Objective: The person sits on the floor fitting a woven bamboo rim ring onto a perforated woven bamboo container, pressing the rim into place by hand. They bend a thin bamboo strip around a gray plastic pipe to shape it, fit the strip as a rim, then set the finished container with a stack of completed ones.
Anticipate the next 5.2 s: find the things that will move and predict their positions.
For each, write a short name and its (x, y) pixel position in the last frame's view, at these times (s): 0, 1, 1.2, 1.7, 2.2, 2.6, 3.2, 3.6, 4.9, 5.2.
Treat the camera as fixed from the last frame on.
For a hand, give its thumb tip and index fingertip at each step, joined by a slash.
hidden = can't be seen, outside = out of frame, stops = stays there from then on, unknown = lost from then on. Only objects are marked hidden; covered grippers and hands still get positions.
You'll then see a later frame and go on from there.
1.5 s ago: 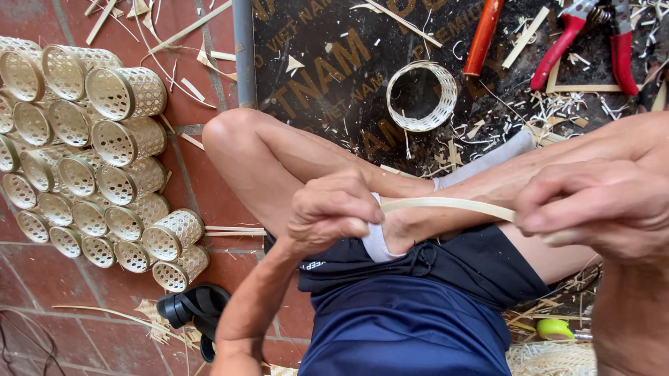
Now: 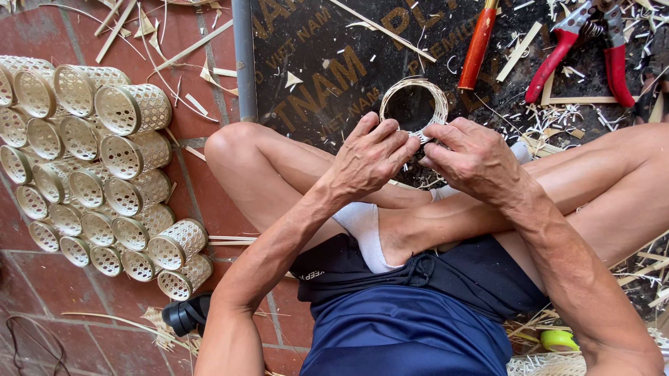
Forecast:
woven bamboo cylinder: (414, 110) (413, 111) (410, 111) (410, 104) (411, 108) (411, 109) (389, 150) (347, 277) (376, 308) (368, 300)
flat bamboo rim strip: (414, 80) (413, 82) (411, 82) (413, 80) (417, 84) (414, 84) (403, 132) (399, 243) (402, 244) (390, 225)
left hand: (405, 155)/(415, 136) (400, 145)/(404, 141) (396, 151)/(399, 144) (399, 145)/(398, 142) (403, 152)/(413, 142) (401, 149)/(413, 140) (376, 210)/(387, 191) (356, 318)/(368, 294) (390, 341)/(393, 320) (376, 325)/(380, 306)
right hand: (424, 163)/(432, 151) (422, 160)/(429, 149) (423, 158)/(431, 148) (416, 135)/(426, 138) (419, 144)/(430, 137) (430, 143)/(432, 139) (433, 194)/(425, 184) (427, 296)/(416, 281) (422, 244)/(438, 230) (405, 235)/(422, 219)

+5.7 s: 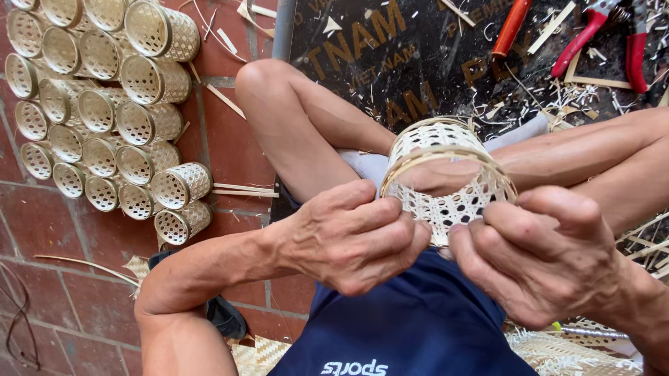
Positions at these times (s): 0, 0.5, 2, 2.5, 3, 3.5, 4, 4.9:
woven bamboo cylinder: (444, 178) (444, 200) (453, 224) (441, 175) (431, 169) (433, 128) (438, 95) (436, 101)
flat bamboo rim strip: (444, 153) (447, 199) (453, 193) (453, 147) hidden hidden hidden hidden
left hand: (398, 251)/(423, 225) (388, 279)/(414, 249) (414, 280)/(411, 263) (450, 233)/(448, 198) (416, 157)/(424, 137) (430, 103)/(422, 96) (423, 71)/(418, 56) (413, 109)/(408, 95)
right hand: (477, 253)/(460, 228) (487, 282)/(469, 254) (454, 292)/(454, 283) (487, 169)/(491, 156) (464, 153)/(463, 135) (450, 105)/(460, 112) (460, 96)/(467, 95) (450, 112)/(463, 107)

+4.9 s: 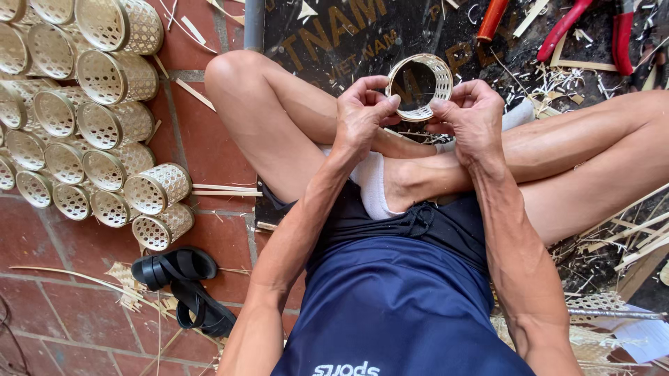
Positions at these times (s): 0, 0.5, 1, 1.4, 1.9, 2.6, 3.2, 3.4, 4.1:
woven bamboo cylinder: (419, 88) (419, 86) (419, 92) (418, 96) (418, 98) (422, 62) (415, 63) (420, 62) (421, 83)
left hand: (396, 96)/(390, 82) (402, 74)/(396, 45) (402, 77)/(418, 56) (403, 79)/(418, 62) (401, 80)/(410, 51) (390, 102)/(385, 93) (367, 80)/(375, 73) (398, 56)/(396, 32) (406, 51)/(406, 52)
right hand: (434, 98)/(447, 93) (446, 71)/(451, 58) (441, 74)/(430, 58) (432, 68)/(435, 53) (432, 68)/(442, 72) (456, 94)/(454, 84) (471, 59)/(469, 43) (442, 56)/(446, 47) (431, 54)/(446, 58)

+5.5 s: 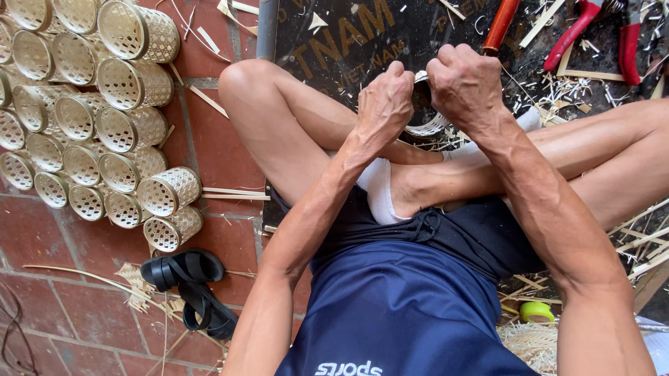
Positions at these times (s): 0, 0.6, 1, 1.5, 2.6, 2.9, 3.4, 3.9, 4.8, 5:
woven bamboo cylinder: (425, 104) (427, 108) (428, 126) (430, 118) (433, 85) (430, 88) (430, 82) stops
gray plastic pipe: (268, 29) (268, 29) (268, 29) (268, 29) (268, 29) (268, 29) outside outside (494, 119) (503, 129)
thin bamboo strip: (453, 8) (453, 8) (453, 8) (453, 8) (453, 8) (453, 8) outside outside (662, 256) (583, 283)
left hand: (405, 84)/(407, 86) (413, 87)/(407, 68) (410, 110)/(408, 105) (407, 130)/(400, 100) (407, 79)/(405, 62) (405, 62)/(408, 61) outside outside (441, 135)/(464, 160) (433, 150)/(462, 177)
right hand: (433, 71)/(442, 80) (429, 88)/(435, 73) (437, 100)/(438, 94) (440, 131)/(442, 113) (453, 79)/(457, 65) (454, 68)/(456, 61) outside outside (648, 249)/(625, 229) outside/(648, 308)

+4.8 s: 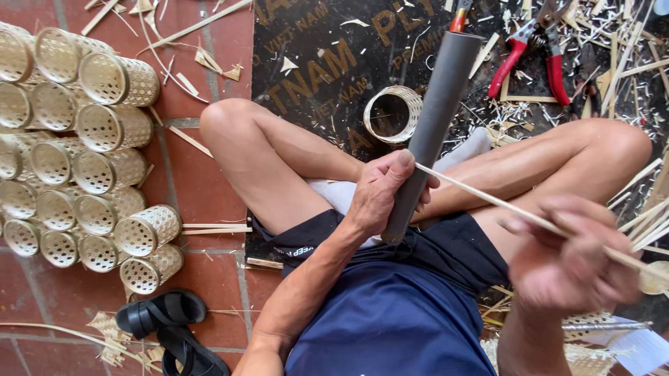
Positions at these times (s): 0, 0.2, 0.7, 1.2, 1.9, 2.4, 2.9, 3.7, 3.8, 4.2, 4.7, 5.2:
gray plastic pipe: (431, 136) (437, 144) (439, 170) (471, 233) (440, 93) (454, 153) (472, 214) (488, 149) (488, 169) (477, 224) (303, 103) (225, 138)
thin bamboo strip: (533, 219) (500, 255) (513, 213) hidden hidden (464, 271) hidden hidden hidden (400, 280) (70, 159) outside
left hand: (404, 156)/(428, 178) (397, 170)/(426, 193) (387, 204)/(429, 222) (401, 247)/(437, 258) (396, 155)/(377, 102) (386, 197)/(417, 202) (415, 235)/(463, 253) (415, 202)/(408, 147) (415, 217)/(420, 171) (408, 235)/(418, 251) (292, 164)/(300, 138) (237, 172)/(199, 152)
right hand: (585, 242)/(566, 227) (634, 338)/(598, 297) (579, 191)/(558, 191) (351, 138)/(315, 179) (473, 248)/(489, 233) (554, 270)/(540, 255) (448, 189)/(427, 202) (439, 205)/(449, 201) (456, 216)/(485, 171) (433, 250)/(454, 193) (344, 165)/(327, 128) (313, 97)/(314, 107)

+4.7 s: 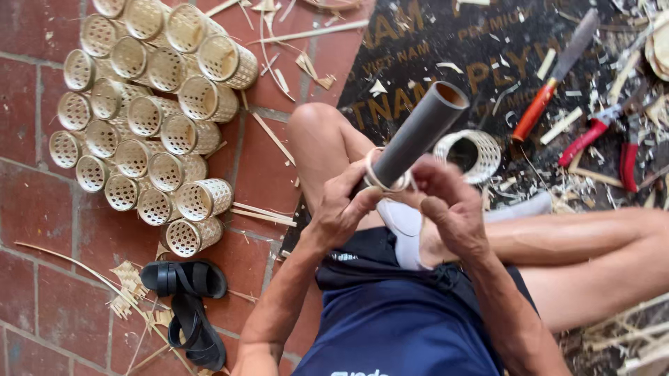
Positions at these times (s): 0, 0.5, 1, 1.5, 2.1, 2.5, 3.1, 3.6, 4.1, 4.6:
woven bamboo cylinder: (467, 157) (467, 157) (467, 157) (467, 157) (467, 157) (467, 157) (467, 157) (470, 168) (470, 168) (464, 170)
gray plastic pipe: (410, 141) (310, 147) (282, 161) (259, 181) stops
thin bamboo strip: (385, 182) (374, 126) (391, 152) (412, 191) (456, 242) (463, 267) (471, 167) (467, 155) (470, 149) (464, 151)
left hand: (378, 190)/(384, 167) (308, 178)/(278, 151) (282, 164)/(269, 151) (389, 163)/(395, 162) (413, 201)/(427, 203) (429, 258)/(435, 261) (438, 217)/(455, 206) (442, 207)/(454, 196) (445, 204)/(456, 193) (449, 193)/(444, 196)
right hand: (427, 204)/(416, 166) (413, 136)/(412, 145) (495, 135)/(481, 145) (547, 132)/(526, 137) (506, 219)/(489, 216) (505, 280)/(489, 271) (491, 230)/(481, 214) (483, 219)/(476, 202) (482, 213)/(476, 198) (475, 211)/(468, 198)

